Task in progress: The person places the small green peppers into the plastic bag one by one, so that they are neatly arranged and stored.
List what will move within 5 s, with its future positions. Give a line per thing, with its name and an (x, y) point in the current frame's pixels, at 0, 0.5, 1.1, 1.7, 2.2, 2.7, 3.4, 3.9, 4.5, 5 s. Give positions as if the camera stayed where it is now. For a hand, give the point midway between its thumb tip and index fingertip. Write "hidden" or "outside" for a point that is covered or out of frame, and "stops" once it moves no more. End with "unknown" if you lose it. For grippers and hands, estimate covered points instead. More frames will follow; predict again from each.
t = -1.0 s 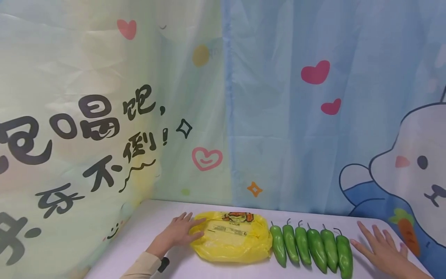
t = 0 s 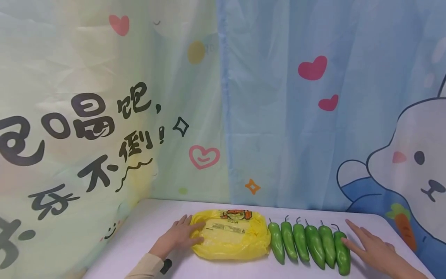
small green pepper: (342, 251) (342, 251) (342, 251) (343, 252) (345, 251) (346, 249) (347, 245) (342, 239) (330, 235) (318, 234)
right hand: (346, 228) (339, 236) (337, 243) (336, 246) (337, 246) (338, 246) (338, 241) (334, 234) (323, 229) (311, 228)

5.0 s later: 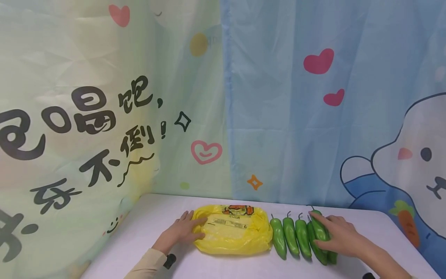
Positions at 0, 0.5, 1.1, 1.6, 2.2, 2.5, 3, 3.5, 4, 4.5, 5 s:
small green pepper: (321, 230) (310, 228) (297, 226) (283, 223) (269, 223) (259, 221) (244, 218) (228, 221) (219, 223) (214, 223) (212, 223)
right hand: (314, 224) (304, 223) (291, 222) (279, 219) (264, 219) (255, 218) (239, 214) (226, 215) (218, 218) (213, 219) (211, 220)

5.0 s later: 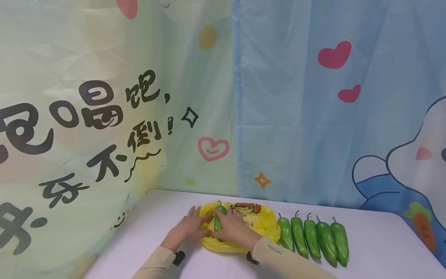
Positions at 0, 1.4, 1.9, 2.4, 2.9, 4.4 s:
right hand: (218, 218) (222, 216) (230, 215) (237, 214) (242, 212) (272, 214)

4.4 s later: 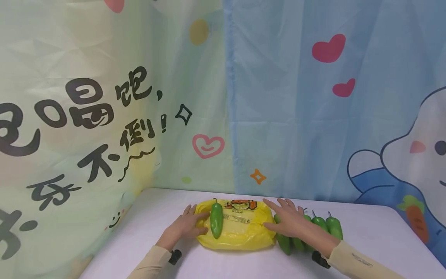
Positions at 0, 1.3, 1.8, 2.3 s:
right hand: (268, 210) (303, 214) (318, 218) unknown

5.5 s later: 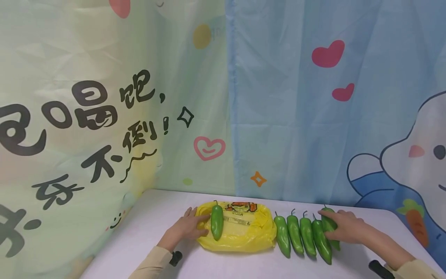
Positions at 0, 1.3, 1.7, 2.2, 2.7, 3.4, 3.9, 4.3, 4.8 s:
small green pepper: hidden (303, 223) (293, 222) (282, 221) (273, 219) (257, 219) (246, 220) (239, 220) (231, 219)

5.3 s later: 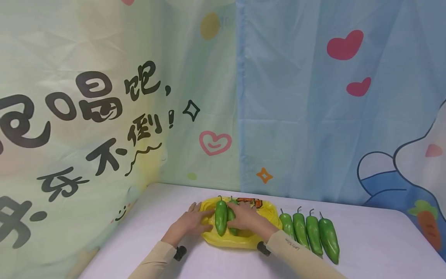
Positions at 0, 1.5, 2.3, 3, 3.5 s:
right hand: (232, 212) (234, 210) (243, 210) (254, 211) (262, 213)

